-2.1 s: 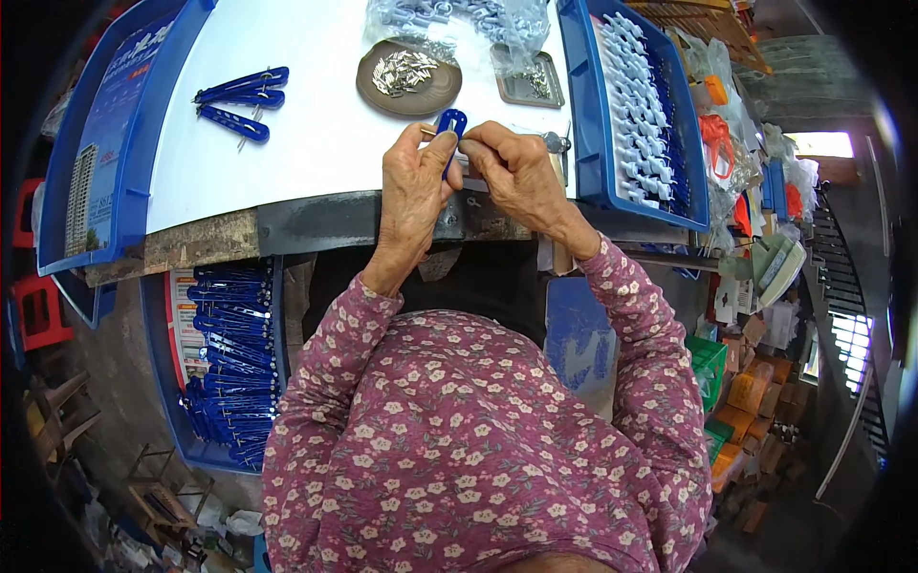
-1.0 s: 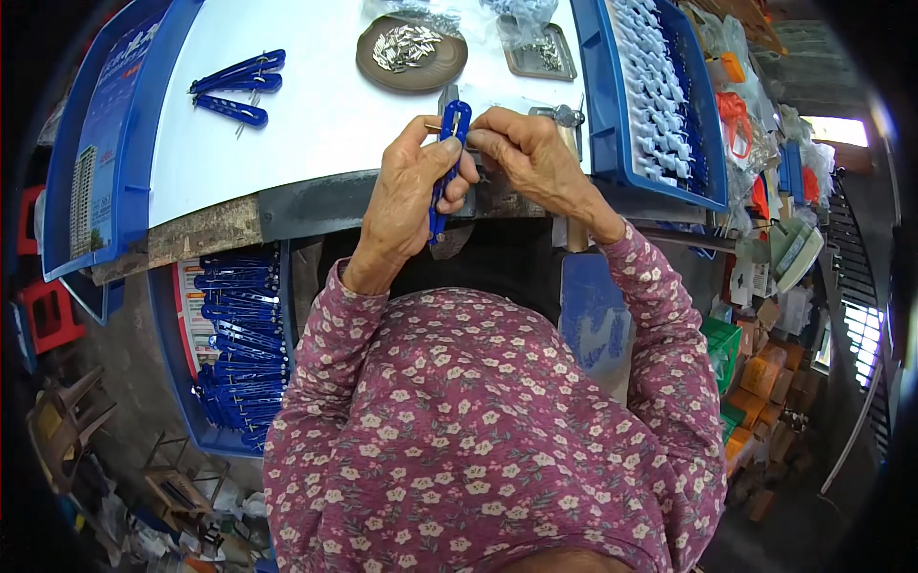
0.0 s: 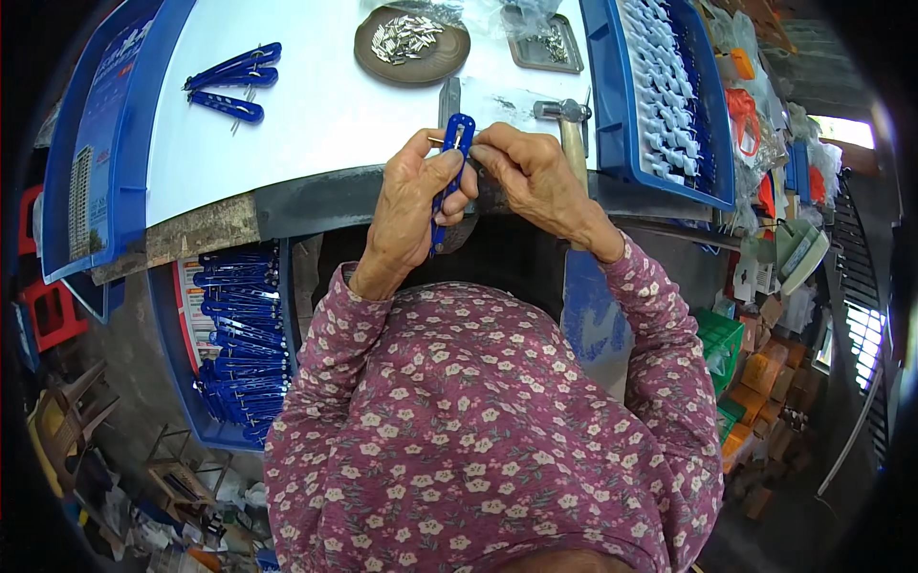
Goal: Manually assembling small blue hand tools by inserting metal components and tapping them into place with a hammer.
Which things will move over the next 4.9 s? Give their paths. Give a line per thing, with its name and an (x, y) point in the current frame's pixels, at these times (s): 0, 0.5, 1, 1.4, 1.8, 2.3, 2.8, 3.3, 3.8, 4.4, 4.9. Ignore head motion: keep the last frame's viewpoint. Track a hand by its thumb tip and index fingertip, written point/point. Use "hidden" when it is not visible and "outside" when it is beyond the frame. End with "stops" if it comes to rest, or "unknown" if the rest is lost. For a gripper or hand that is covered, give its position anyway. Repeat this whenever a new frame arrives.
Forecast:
blue drawing compass body: (450, 172) (450, 166) (454, 166) (457, 167) (448, 171) (432, 171) (429, 170) (432, 174) (438, 175) stops
left hand: (455, 150)/(462, 144) (456, 144)/(465, 141) (459, 142)/(467, 142) (462, 141)/(471, 139) (452, 147)/(462, 143) (437, 146)/(448, 141) (430, 143)/(441, 140) (437, 147)/(448, 142) (445, 147)/(452, 144) stops
right hand: (482, 152)/(474, 149) (480, 150)/(471, 148) (486, 147)/(477, 145) (487, 146)/(486, 148) (562, 74)/(551, 72) (534, 37)/(540, 33) (529, 45)/(540, 44) (555, 34)/(550, 41) (591, 38)/(584, 37) (609, 58)/(593, 49) (599, 63)/(578, 53)

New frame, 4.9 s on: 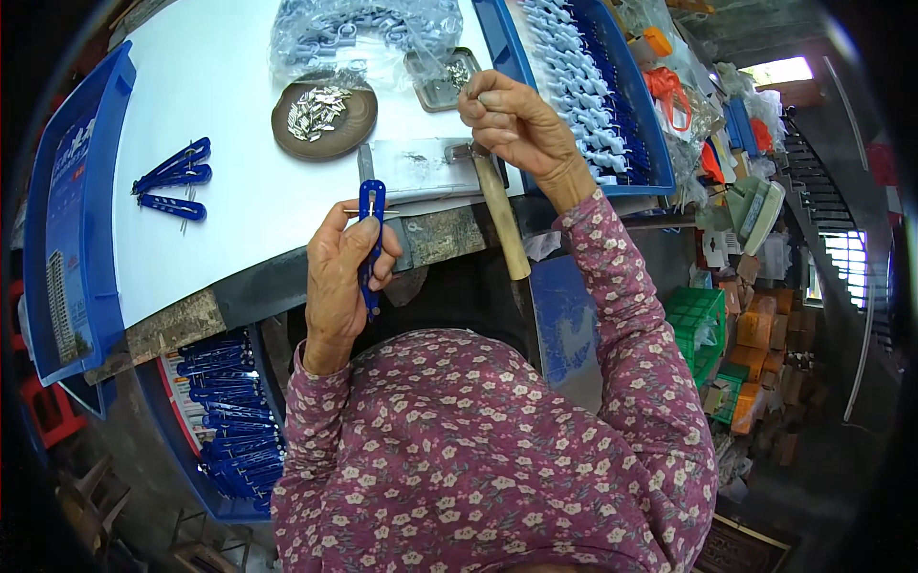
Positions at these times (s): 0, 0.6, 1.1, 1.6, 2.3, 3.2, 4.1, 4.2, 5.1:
blue drawing compass body: (370, 241) (370, 244) (395, 243) (419, 234) stops
left hand: (370, 216)/(380, 207) (370, 221)/(380, 209) (399, 220)/(406, 212) (429, 215)/(430, 211) stops
right hand: (495, 94)/(473, 89) (454, 124)/(433, 122) (432, 166)/(419, 156) (439, 173)/(431, 153) (432, 167)/(420, 154) (440, 165)/(427, 152) (424, 164)/(426, 155) (424, 164)/(425, 155) (506, 213)/(515, 194)

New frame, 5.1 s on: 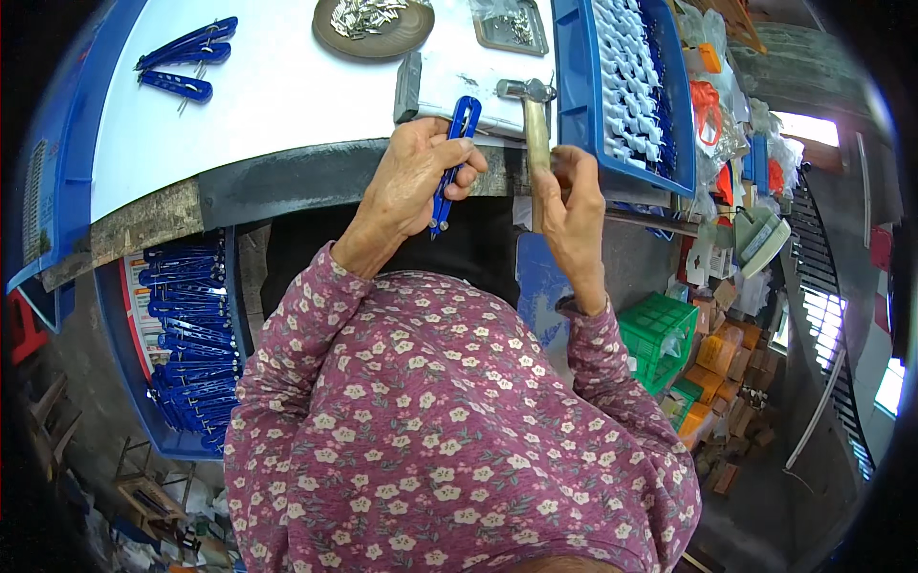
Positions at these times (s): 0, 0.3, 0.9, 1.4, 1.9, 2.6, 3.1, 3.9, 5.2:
blue drawing compass body: (453, 160) (454, 160) (456, 160) (453, 160) (454, 162) (453, 157) (477, 170) (493, 141) (657, 114)
wooden-handled hammer: (538, 143) (559, 138) (545, 133) (541, 137) (576, 125) (549, 135) stops
left hand: (471, 140)/(471, 142) (472, 139)/(471, 142) (472, 141)/(473, 145) (471, 140)/(473, 142) (470, 139)/(474, 140) (471, 137)/(476, 136) (497, 153)/(507, 147) (512, 138)/(514, 93) (463, 148)/(482, 99)
right hand: (543, 166)/(556, 150) (557, 165)/(540, 164) (554, 167)/(565, 152) (557, 169)/(562, 159) (567, 160)/(577, 152) (557, 153)/(537, 167) (524, 116)/(512, 122) (528, 101)/(526, 96) (669, 116)/(666, 89)

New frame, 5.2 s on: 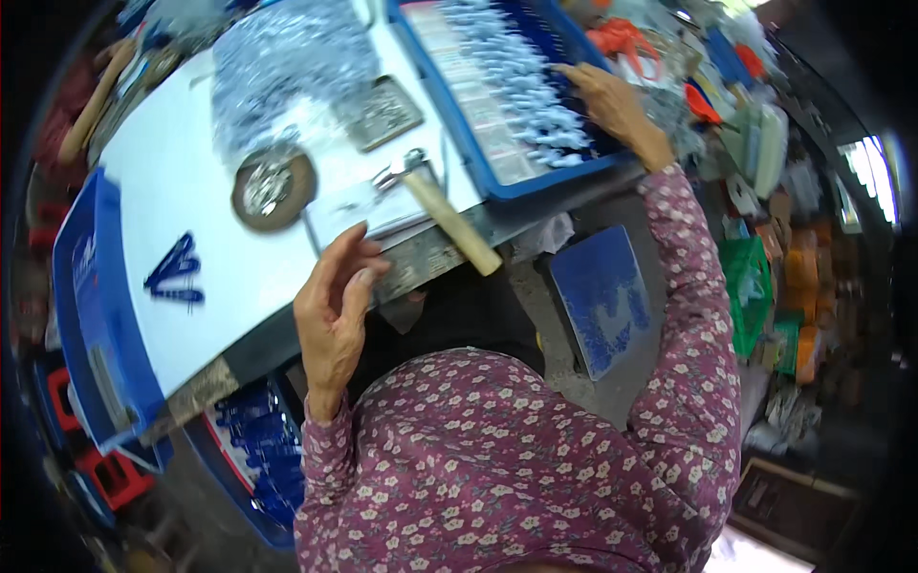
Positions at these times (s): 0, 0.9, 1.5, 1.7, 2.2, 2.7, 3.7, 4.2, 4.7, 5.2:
blue drawing compass body: (574, 95) (589, 63) (328, 248) (328, 252) (319, 271) (312, 279) (310, 285) (317, 286) (329, 285) (352, 284)
left hand: (362, 271)/(357, 224) (367, 269)/(364, 224) (339, 259)/(326, 223) (333, 256)/(339, 227) (323, 274)/(324, 240) (303, 275)/(316, 240) (299, 276)/(315, 246) (311, 280)/(322, 250) (318, 272)/(332, 248) (342, 270)/(356, 243)
right hand: (587, 88)/(564, 65) (587, 76)/(578, 41) (315, 255)/(323, 216) (330, 200)/(344, 192) (324, 91)/(317, 88) (332, 88)/(327, 82) (340, 84)/(347, 77) (324, 103)/(346, 88) (315, 103)/(323, 101) (300, 94)/(313, 92)

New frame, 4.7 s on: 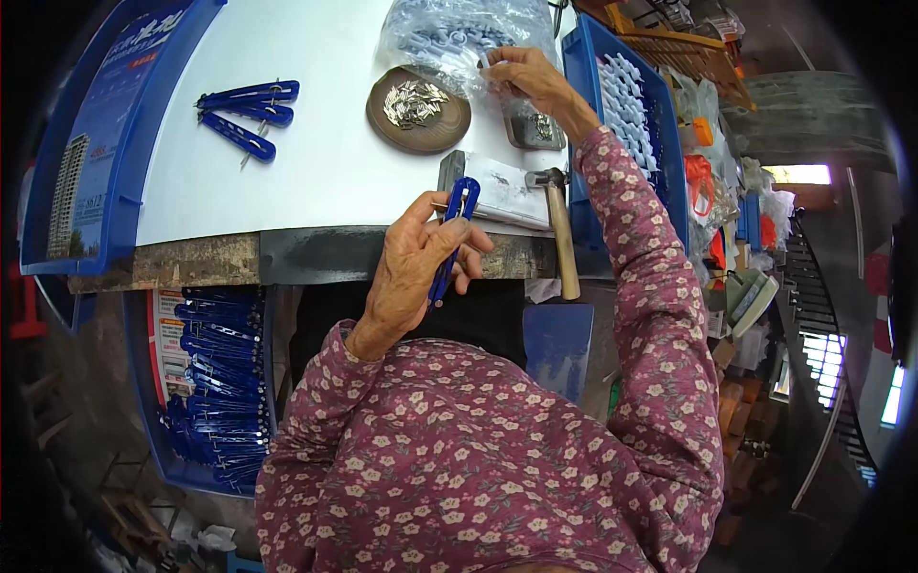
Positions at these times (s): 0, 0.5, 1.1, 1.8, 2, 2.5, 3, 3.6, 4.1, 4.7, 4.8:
blue drawing compass body: (452, 236) (474, 248) (491, 258) (493, 267) (495, 270) (497, 272) (461, 262) (415, 250) (407, 248) stops
pale blue plastic compass head: hidden (517, 60) (523, 197) (527, 210) (528, 214) (530, 221) (526, 212) (437, 185) (426, 183) stops
left hand: (460, 219)/(469, 206) (484, 232)/(491, 215) (506, 237)/(512, 223) (508, 246)/(515, 231) (511, 249)/(517, 235) (516, 255)/(521, 239) unknown
right hand: (482, 69)/(482, 71) (511, 60)/(507, 64) (532, 175)/(525, 188) (535, 188)/(529, 203) (535, 192)/(528, 206) (538, 198)/(531, 209) (537, 187)/(528, 200) (443, 120)/(442, 116) (423, 119)/(428, 112) (433, 117)/(445, 111) (440, 112)/(450, 105)

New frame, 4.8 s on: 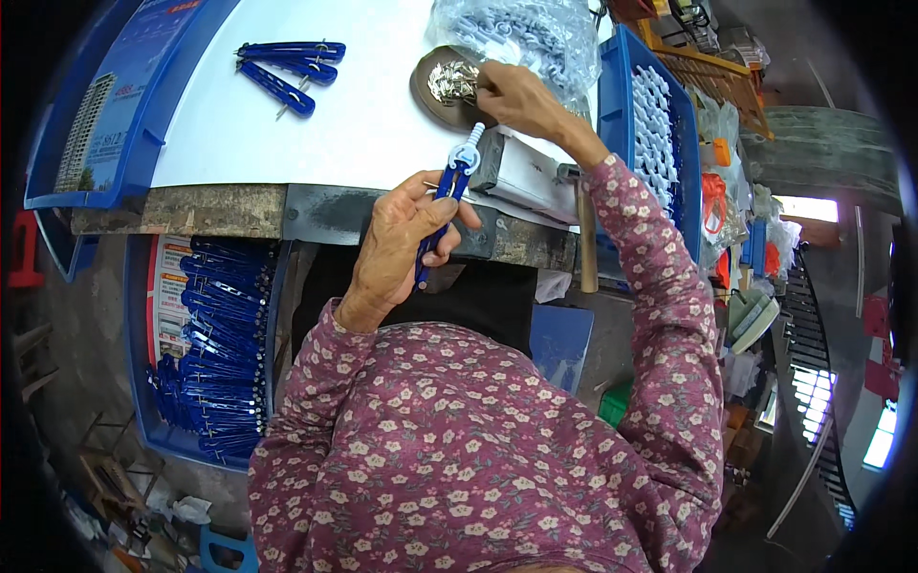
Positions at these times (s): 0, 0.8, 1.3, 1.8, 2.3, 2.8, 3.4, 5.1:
blue drawing compass body: (440, 218) (466, 206) (498, 209) (515, 205) (513, 207) (513, 218) (498, 237) (491, 223)
pale blue plastic compass head: (466, 153) (493, 139) (528, 154) (545, 172) (543, 186) (545, 193) (528, 182) (525, 173)
left hand: (454, 197)/(462, 184) (481, 181)/(487, 169) (515, 195)/(517, 179) (526, 211)/(530, 192) (515, 218)/(523, 193) (521, 230)/(527, 210) (519, 210)/(521, 213) (514, 201)/(515, 210)
right hand: (482, 95)/(492, 90) (550, 136)/(534, 126) (550, 175)/(549, 167) (554, 192)/(563, 188) (556, 201)/(564, 199) (552, 209)/(563, 205) (580, 234)/(587, 225) (597, 246)/(578, 238)

